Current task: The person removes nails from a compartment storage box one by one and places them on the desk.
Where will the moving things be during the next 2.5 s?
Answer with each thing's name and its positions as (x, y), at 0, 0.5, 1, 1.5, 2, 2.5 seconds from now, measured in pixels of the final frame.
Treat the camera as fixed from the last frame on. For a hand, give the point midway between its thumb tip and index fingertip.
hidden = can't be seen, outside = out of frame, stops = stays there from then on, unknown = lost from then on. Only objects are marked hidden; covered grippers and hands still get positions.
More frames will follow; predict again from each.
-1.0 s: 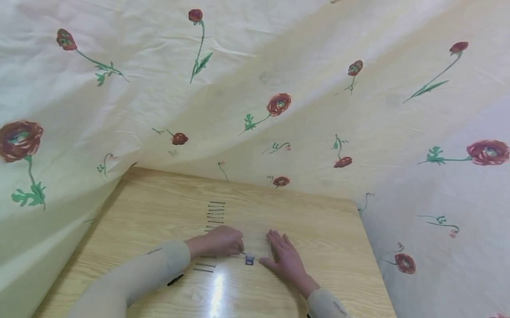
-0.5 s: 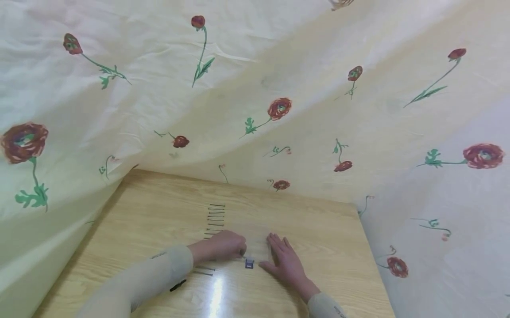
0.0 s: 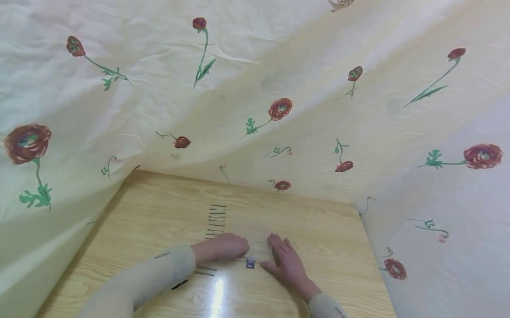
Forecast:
thin dark metal nail: (245, 257) (247, 248) (228, 243) (209, 255) (204, 282) (204, 287)
left hand: (251, 255) (255, 249) (234, 244) (214, 257) (210, 283) (209, 286)

